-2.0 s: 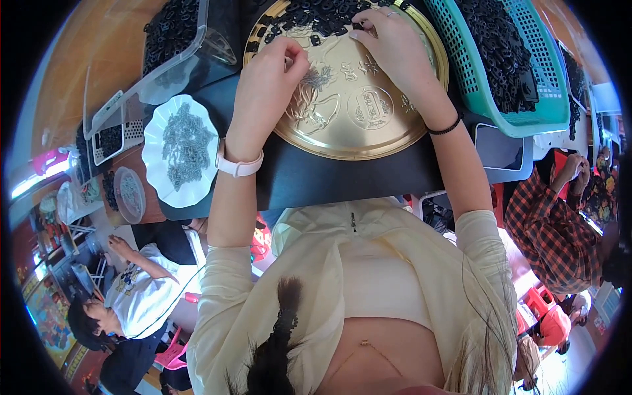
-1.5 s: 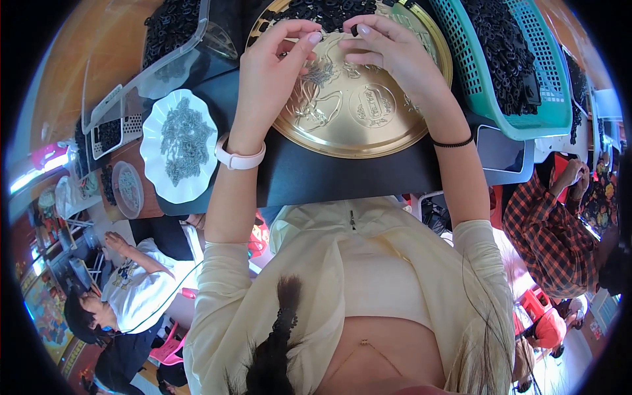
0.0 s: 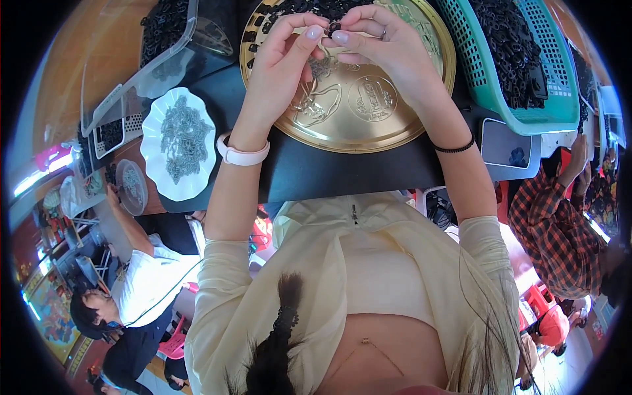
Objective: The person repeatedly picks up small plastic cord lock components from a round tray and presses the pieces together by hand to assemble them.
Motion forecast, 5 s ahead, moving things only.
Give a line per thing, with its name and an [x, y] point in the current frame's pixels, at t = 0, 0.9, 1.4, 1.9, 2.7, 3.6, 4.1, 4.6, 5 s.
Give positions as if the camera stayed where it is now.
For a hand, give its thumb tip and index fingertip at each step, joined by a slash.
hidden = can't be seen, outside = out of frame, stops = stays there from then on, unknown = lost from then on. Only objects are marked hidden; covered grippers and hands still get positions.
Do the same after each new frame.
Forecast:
small black cord lock plunger: [334, 28] [346, 27] [341, 36] [350, 26] [361, 6] [357, 18] hidden hidden hidden
left hand: [317, 32]/[326, 26] [318, 34]/[317, 30] [323, 47]/[322, 43] [339, 50]/[341, 38] [334, 6]/[337, 1] [330, 22]/[350, 16] [336, 13]/[348, 6] [313, 32]/[309, 20] [307, 30]/[301, 24]
right hand: [342, 33]/[342, 24] [343, 30]/[344, 23] [340, 44]/[347, 38] [349, 42]/[356, 37] [375, 11]/outside [372, 7]/outside outside [403, 32]/[397, 23] [342, 40]/[337, 32]

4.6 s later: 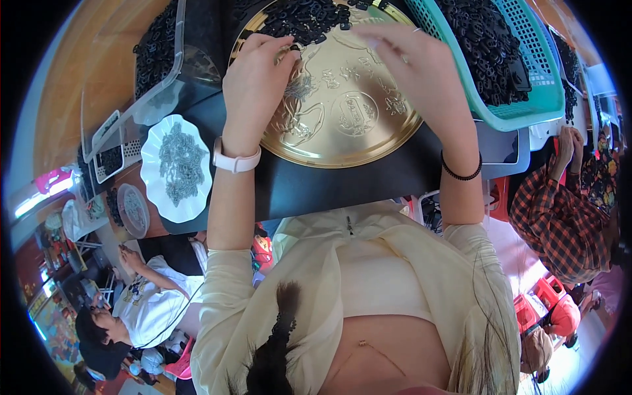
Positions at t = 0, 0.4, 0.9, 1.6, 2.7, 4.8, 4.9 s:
small black cord lock plunger: [294, 47] [289, 47] [305, 44] [303, 52] [306, 49] [360, 18] [359, 19]
left hand: [293, 54]/[288, 42] [287, 52]/[282, 46] [298, 51]/[295, 43] [296, 54]/[297, 47] [300, 50]/[298, 42] [289, 24]/[292, 14] [295, 21]/[298, 12]
right hand: [375, 46]/[369, 37] [320, 59]/[315, 51] [321, 43]/[317, 43] [314, 53]/[311, 50] [315, 49]/[318, 45] [366, 22]/[359, 15] [364, 24]/[358, 16]

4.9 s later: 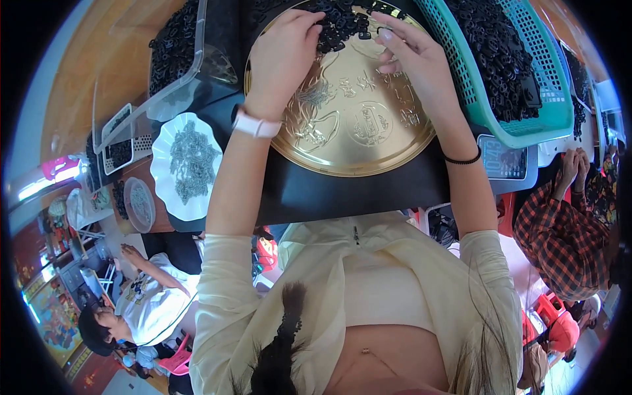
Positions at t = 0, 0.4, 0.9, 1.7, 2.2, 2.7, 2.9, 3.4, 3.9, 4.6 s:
small black cord lock plunger: [379, 31] [366, 45] [362, 46] [357, 47] [347, 56] [346, 63] [348, 63] hidden hidden hidden
black cord lock housing: hidden hidden [318, 30] [337, 50] [338, 57] [339, 62] [341, 62] hidden hidden hidden
left hand: [315, 29]/[318, 19] [309, 30]/[306, 26] [315, 33]/[315, 29] [332, 57]/[329, 42] [330, 62]/[332, 47] [329, 62]/[337, 51] [331, 65]/[339, 53] [339, 50]/[335, 31] [315, 78]/[316, 63] [304, 68]/[304, 57]
right hand: [384, 36]/[377, 28] [370, 48]/[362, 35] [367, 47]/[360, 37] [366, 49]/[362, 43] [356, 59]/[343, 48] [352, 61]/[329, 44] [351, 61]/[326, 47] [462, 21]/outside [482, 47]/[480, 23] [345, 51]/[341, 44]

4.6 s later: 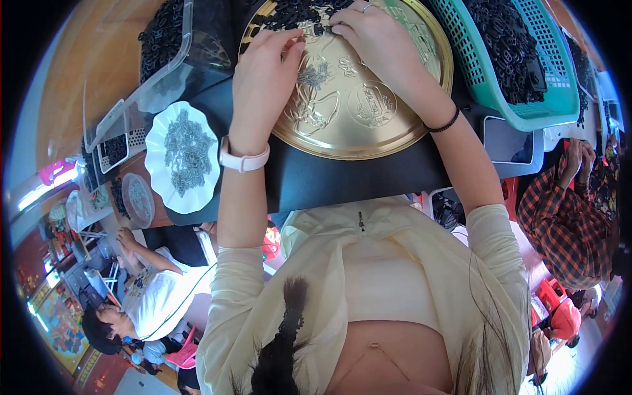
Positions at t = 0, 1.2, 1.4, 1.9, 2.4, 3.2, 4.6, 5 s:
small black cord lock plunger: [330, 28] [341, 24] [341, 24] [338, 36] [338, 33] hidden [330, 44] [332, 53]
left hand: [300, 48]/[299, 37] [329, 37]/[327, 24] [331, 35]/[328, 24] [328, 43]/[326, 33] [318, 37]/[322, 36] [383, 100]/[384, 90] [325, 49]/[296, 41] [332, 62]/[304, 51]
right hand: [343, 29]/[338, 21] [352, 23]/[362, 18] [354, 24]/[364, 18] [345, 35]/[351, 25] [352, 28]/[364, 26] outside [335, 42]/[348, 34] [338, 51]/[350, 40]

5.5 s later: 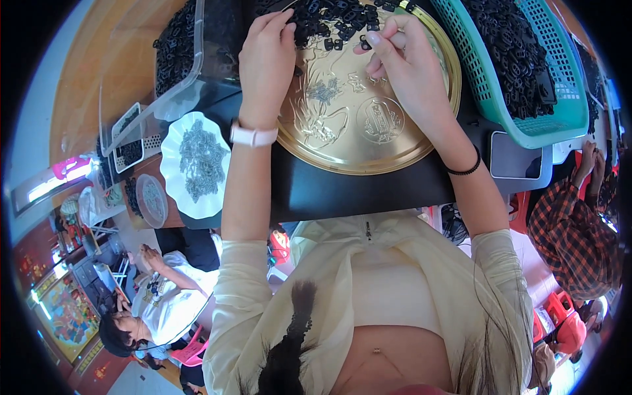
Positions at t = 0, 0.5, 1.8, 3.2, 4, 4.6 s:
small black cord lock plunger: [365, 42] [363, 40] [355, 40] [352, 49] hidden hidden
black cord lock housing: hidden [320, 31] [334, 33] [346, 48] hidden hidden
left hand: [293, 29]/[290, 14] [320, 40]/[318, 29] [326, 44]/[326, 27] [336, 54]/[347, 44] [310, 83]/[311, 77] [314, 68]/[312, 61]
right hand: [370, 38]/[382, 40] [370, 36]/[372, 33] [368, 43]/[364, 30] [353, 54]/[325, 42] [382, 33]/[368, 23] [352, 45]/[355, 38]

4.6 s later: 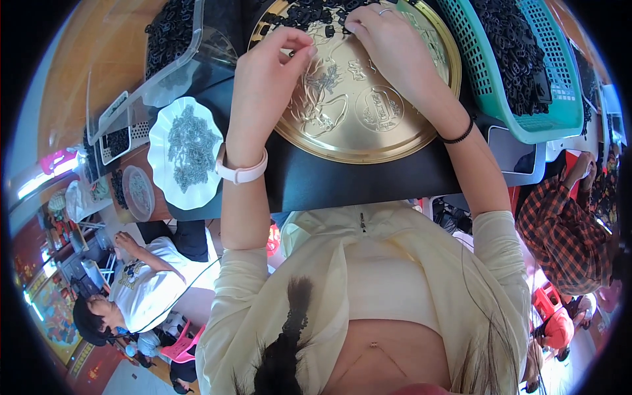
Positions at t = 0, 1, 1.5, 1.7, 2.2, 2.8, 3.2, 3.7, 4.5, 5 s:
small black cord lock plunger: [348, 30] [346, 45] [359, 45] [360, 45] [352, 36] [345, 45] [359, 37] [361, 31] [321, 140] [334, 118]
black cord lock housing: hidden hidden hidden hidden hidden hidden [298, 24] [331, 26] hidden hidden
tiny metal spring: [315, 44] [337, 44] [354, 48] [355, 48] [335, 40] [340, 45] [352, 39] [355, 32] [315, 145] [327, 122]
left hand: [311, 54]/[308, 47] [332, 50]/[331, 37] [347, 53]/[348, 42] [347, 52]/[350, 41] [326, 45]/[322, 35] [340, 55]/[336, 42] [306, 24]/[302, 13] [316, 29]/[326, 16] outside [352, 8]/outside
right hand: [352, 32]/[354, 26] [355, 43]/[349, 37] [367, 38]/[377, 28] [366, 39]/[376, 30] [357, 40]/[365, 27] [353, 49]/[348, 39] [367, 39]/[360, 37] [374, 34]/[364, 28] [335, 139]/[333, 132] [342, 119]/[344, 105]

